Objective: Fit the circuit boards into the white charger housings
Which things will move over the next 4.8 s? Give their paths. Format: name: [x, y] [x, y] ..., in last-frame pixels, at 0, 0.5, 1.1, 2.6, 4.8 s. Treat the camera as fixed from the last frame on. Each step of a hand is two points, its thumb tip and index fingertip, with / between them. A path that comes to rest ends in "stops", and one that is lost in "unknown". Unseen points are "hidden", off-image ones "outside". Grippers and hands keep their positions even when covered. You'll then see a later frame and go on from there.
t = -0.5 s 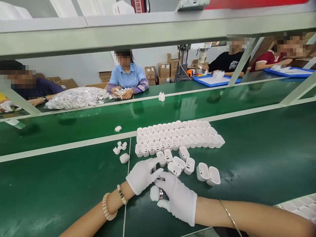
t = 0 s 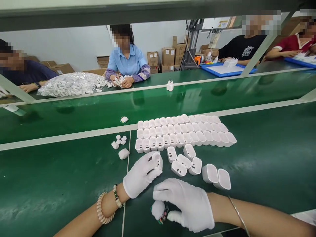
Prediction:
circuit board with white pad: [159, 211] [162, 207] [169, 174] [171, 186] hidden
white charger housing: [157, 163] [158, 167] [158, 173] [166, 185] hidden
left hand: [160, 167]/[159, 169] [159, 171]/[159, 156] [159, 176]/[161, 158] [168, 190]/[169, 169] unknown
right hand: [171, 218]/[163, 212] [169, 214]/[166, 213] [175, 177]/[171, 173] [169, 203]/[165, 169] unknown

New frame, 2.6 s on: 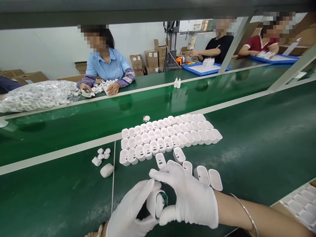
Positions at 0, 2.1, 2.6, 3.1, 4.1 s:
white charger housing: [156, 203] hidden hidden [239, 89] [239, 89]
circuit board with white pad: [146, 118] hidden [174, 105] [169, 129] [157, 183]
white charger housing: [160, 161] [160, 161] [160, 161] [154, 177] [155, 182]

